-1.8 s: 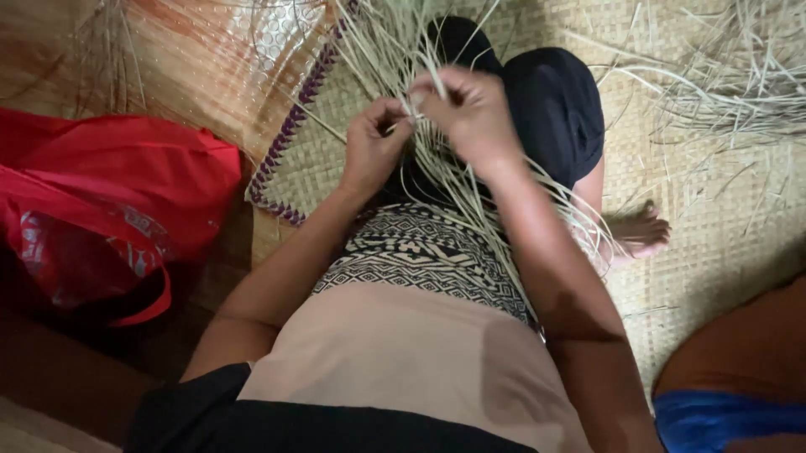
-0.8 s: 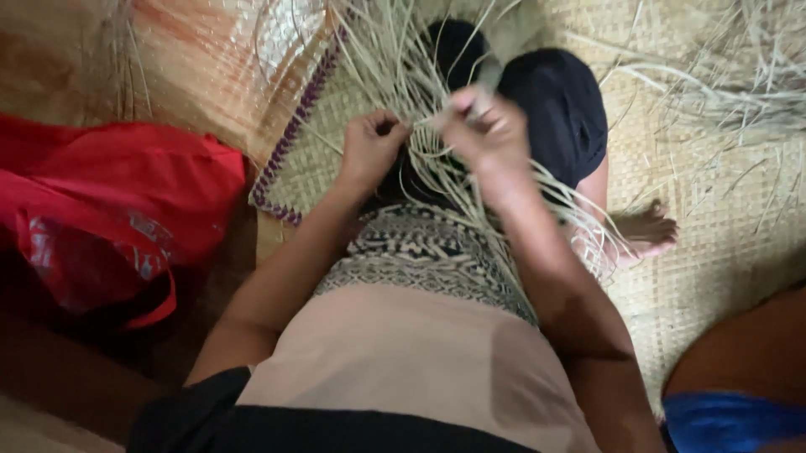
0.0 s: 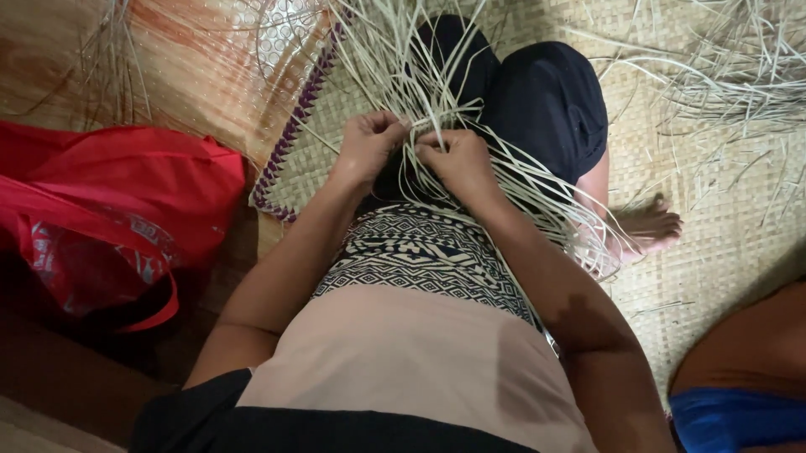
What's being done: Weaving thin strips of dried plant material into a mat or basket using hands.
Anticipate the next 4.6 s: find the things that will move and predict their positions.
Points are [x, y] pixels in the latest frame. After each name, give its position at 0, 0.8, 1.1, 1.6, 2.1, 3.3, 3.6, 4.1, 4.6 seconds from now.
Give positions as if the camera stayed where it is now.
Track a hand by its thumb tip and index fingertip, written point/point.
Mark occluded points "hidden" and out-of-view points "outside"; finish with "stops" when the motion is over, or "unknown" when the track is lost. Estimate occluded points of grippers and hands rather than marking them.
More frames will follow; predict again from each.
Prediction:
left hand: [409, 130]/[407, 139] [407, 125]/[411, 126] [414, 130]/[417, 129] [409, 129]/[412, 115] [410, 124]/[409, 125] [410, 130]/[406, 140] [416, 131]/[413, 140] stops
right hand: [419, 149]/[421, 147] [419, 120]/[415, 128] [405, 97]/[403, 93] [419, 117]/[414, 98] [416, 147]/[412, 149] [436, 146]/[434, 143] [430, 148]/[423, 149] [433, 157]/[426, 155] [428, 154]/[427, 153]

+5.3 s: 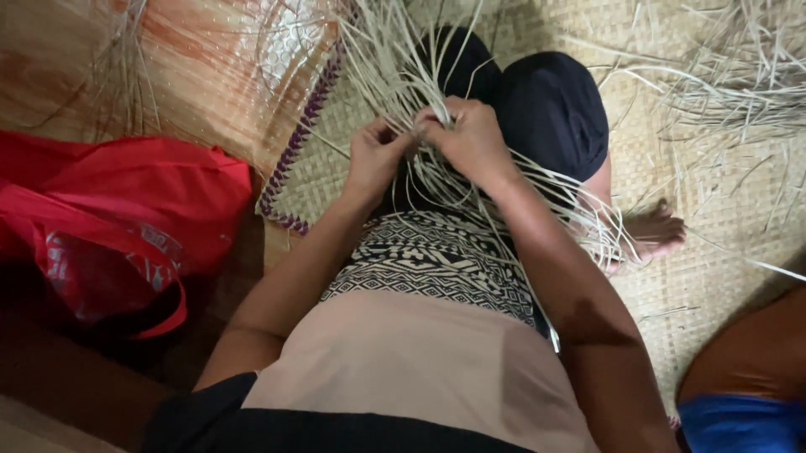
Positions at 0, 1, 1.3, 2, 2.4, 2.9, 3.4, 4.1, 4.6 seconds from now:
partly woven bunch of dried plant strips: [421, 128] [423, 134] [431, 134] [426, 128] [432, 129] [433, 136] stops
left hand: [417, 135]/[413, 135] [414, 137]/[414, 144] [418, 137]/[417, 151] [418, 133]/[420, 136] [421, 136]/[425, 132] [423, 137]/[421, 130] [420, 138]/[420, 149] [425, 139]/[427, 148] [430, 142]/[436, 137]
right hand: [426, 122]/[419, 116] [416, 147]/[421, 146] [441, 146]/[444, 153] [424, 135]/[432, 135] [427, 96]/[423, 73] [437, 148]/[443, 171] [453, 124]/[458, 129] [436, 153]/[437, 156] [429, 123]/[431, 136]

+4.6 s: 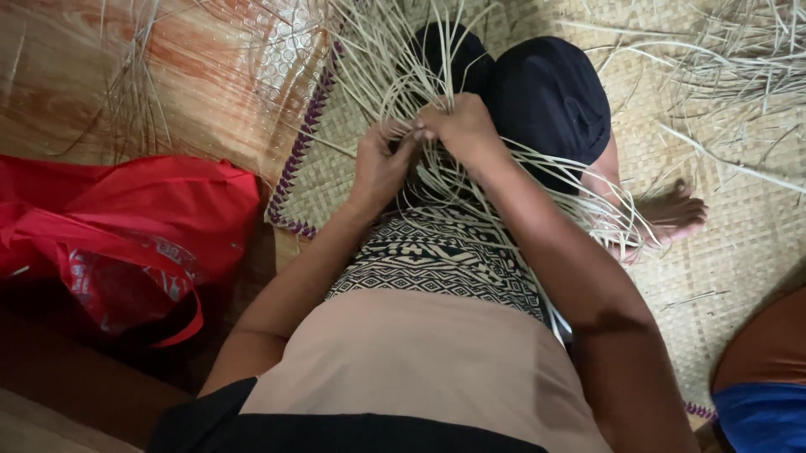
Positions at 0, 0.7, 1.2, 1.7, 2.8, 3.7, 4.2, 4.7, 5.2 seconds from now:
left hand: [419, 135]/[424, 130] [417, 135]/[414, 132] [417, 133]/[415, 132] [419, 133]/[416, 141] [419, 144]/[422, 151] [418, 138]/[422, 147] [417, 138]/[418, 148] [423, 134]/[423, 137] [427, 137]/[423, 132]
right hand: [416, 116]/[419, 129] [414, 117]/[415, 109] [418, 123]/[409, 114] [428, 158]/[428, 155] [444, 142]/[453, 152] [439, 152]/[441, 146] [445, 152]/[456, 147] [427, 120]/[435, 129] [432, 121]/[433, 111]

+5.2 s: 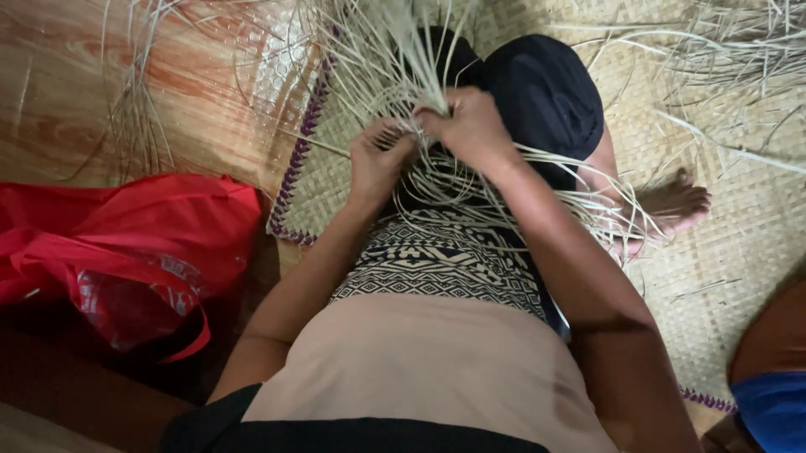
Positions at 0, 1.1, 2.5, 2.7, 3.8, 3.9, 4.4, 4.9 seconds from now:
partly woven bunch of dried plant strips: [421, 128] [426, 142] [443, 141] [457, 142] [457, 144] [450, 149] [429, 142] [427, 144]
left hand: [417, 140]/[413, 135] [416, 148]/[415, 159] [434, 145]/[432, 150] [446, 142]/[445, 153] [465, 142]/[464, 144] [452, 141]/[452, 152] [430, 152]/[434, 149] [420, 152]/[421, 148]
right hand: [420, 124]/[421, 114] [422, 164]/[426, 160] [444, 155]/[442, 164] [460, 142]/[451, 153] [447, 154]/[452, 154] [442, 157]/[446, 153] [410, 125]/[416, 132] [425, 128]/[425, 126]

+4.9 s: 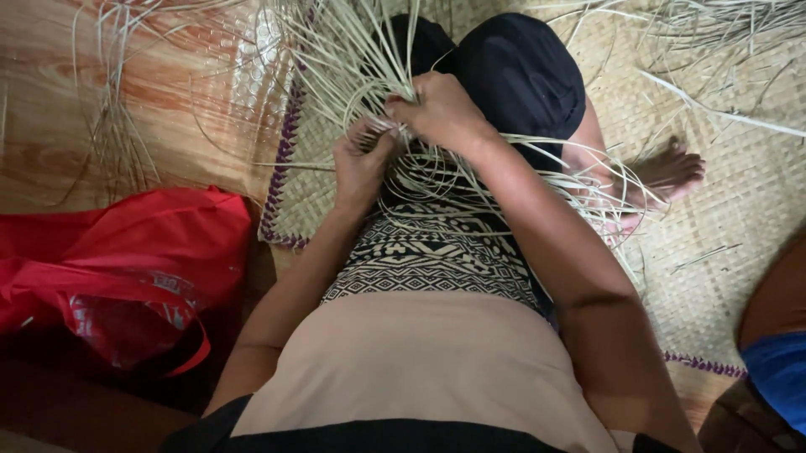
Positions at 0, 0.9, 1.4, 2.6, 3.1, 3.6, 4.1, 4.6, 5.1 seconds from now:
partly woven bunch of dried plant strips: [401, 127] [405, 131] [410, 129] [440, 133] [454, 136] [452, 138] [431, 137] [420, 139] [415, 133]
left hand: [395, 137]/[394, 132] [392, 133]/[397, 150] [406, 141]/[408, 151] [428, 134]/[425, 140] [455, 131]/[452, 149] [453, 136]/[446, 154] [422, 149]/[422, 153] [416, 141]/[412, 146] [409, 139]/[406, 142]
right hand: [396, 111]/[397, 110] [408, 153]/[414, 139] [418, 151]/[423, 150] [432, 148]/[439, 146] [443, 144]/[439, 159] [446, 147]/[439, 162] [431, 153]/[427, 158] [426, 157]/[430, 161] [421, 138]/[427, 149]

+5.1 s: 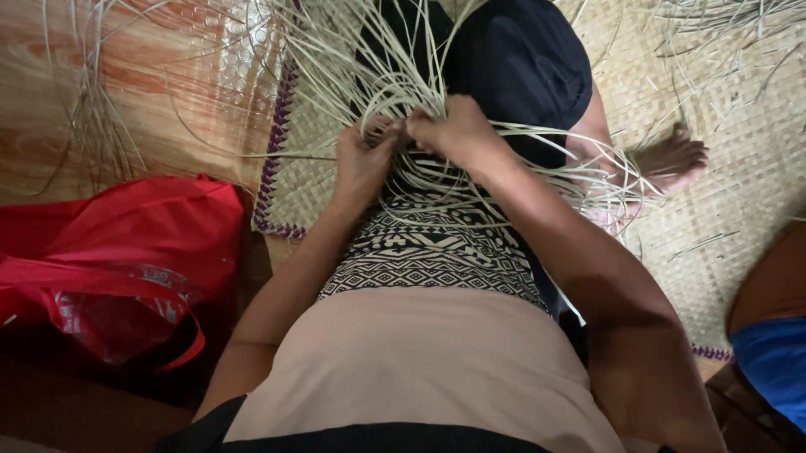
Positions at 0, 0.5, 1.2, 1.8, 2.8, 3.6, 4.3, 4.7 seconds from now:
partly woven bunch of dried plant strips: [407, 121] [410, 120] [416, 124] [414, 128] [413, 121] [374, 118] [384, 109] [384, 111]
left hand: [401, 127]/[398, 130] [404, 136]/[405, 138] [404, 129]/[406, 146] [408, 130]/[407, 132] [408, 134]/[405, 129] [373, 119]/[371, 126] [381, 111]/[381, 126] [373, 117]/[376, 125]
right hand: [414, 126]/[420, 138] [410, 101]/[410, 101] [429, 134]/[441, 122] [422, 142]/[436, 157] [420, 139]/[423, 141] [381, 133]/[390, 137] [398, 112]/[406, 115] [406, 121]/[419, 121]

